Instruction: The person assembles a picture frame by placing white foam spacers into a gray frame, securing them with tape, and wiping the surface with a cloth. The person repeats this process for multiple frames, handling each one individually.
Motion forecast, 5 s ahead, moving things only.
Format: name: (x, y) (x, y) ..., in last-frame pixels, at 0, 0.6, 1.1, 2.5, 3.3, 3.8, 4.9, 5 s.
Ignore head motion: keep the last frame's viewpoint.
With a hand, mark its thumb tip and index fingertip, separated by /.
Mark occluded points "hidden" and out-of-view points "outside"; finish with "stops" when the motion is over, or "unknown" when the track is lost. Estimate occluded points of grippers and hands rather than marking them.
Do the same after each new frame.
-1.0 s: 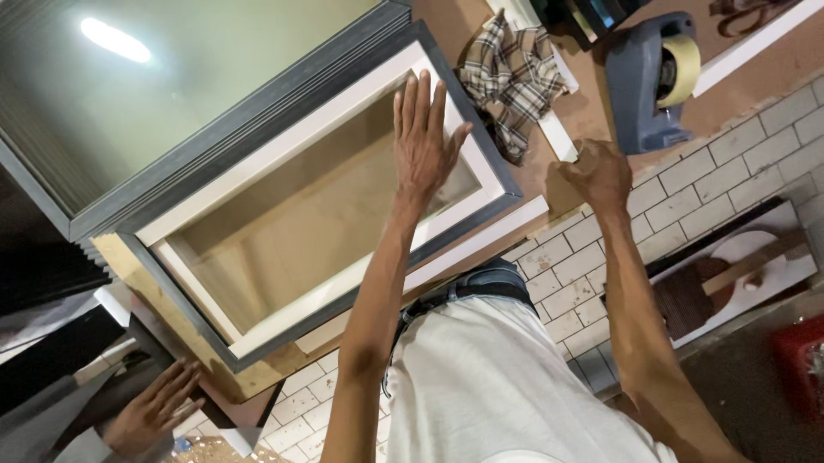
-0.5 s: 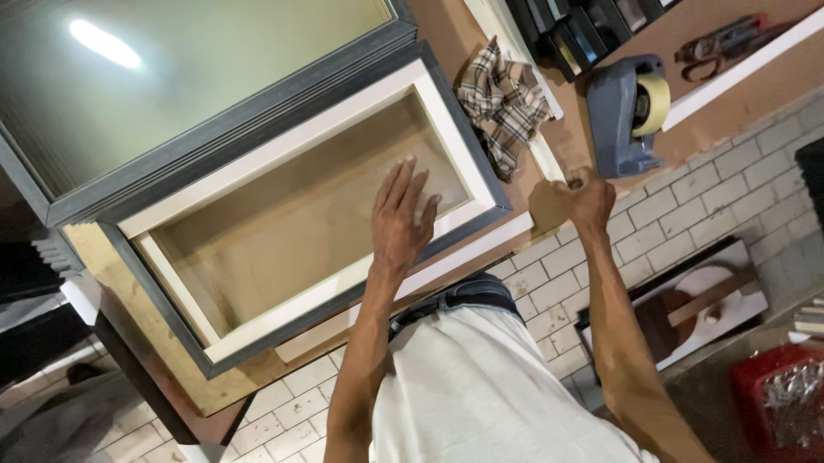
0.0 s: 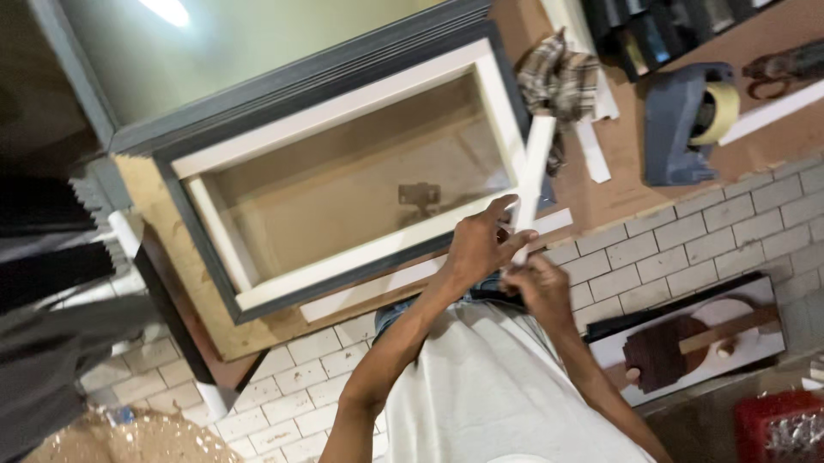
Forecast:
short white foam spacer strip: (533, 188) (294, 190) (217, 210) (210, 240) stops
piece of clear tape: hidden hidden hidden hidden hidden (688, 181) (540, 153) (528, 151)
left hand: (530, 234)/(513, 196) (308, 242)/(285, 228) (253, 243)/(222, 237) (448, 213)/(443, 200) (448, 224)/(448, 218) (473, 214)/(477, 204) (536, 165)/(538, 153) (530, 159)/(531, 151)
right hand: (512, 268)/(511, 272) (439, 233)/(439, 220) (400, 261)/(398, 239) (726, 170)/(719, 166) (689, 187)/(689, 183) (677, 191)/(678, 188) (576, 175)/(542, 171) (564, 175)/(534, 170)

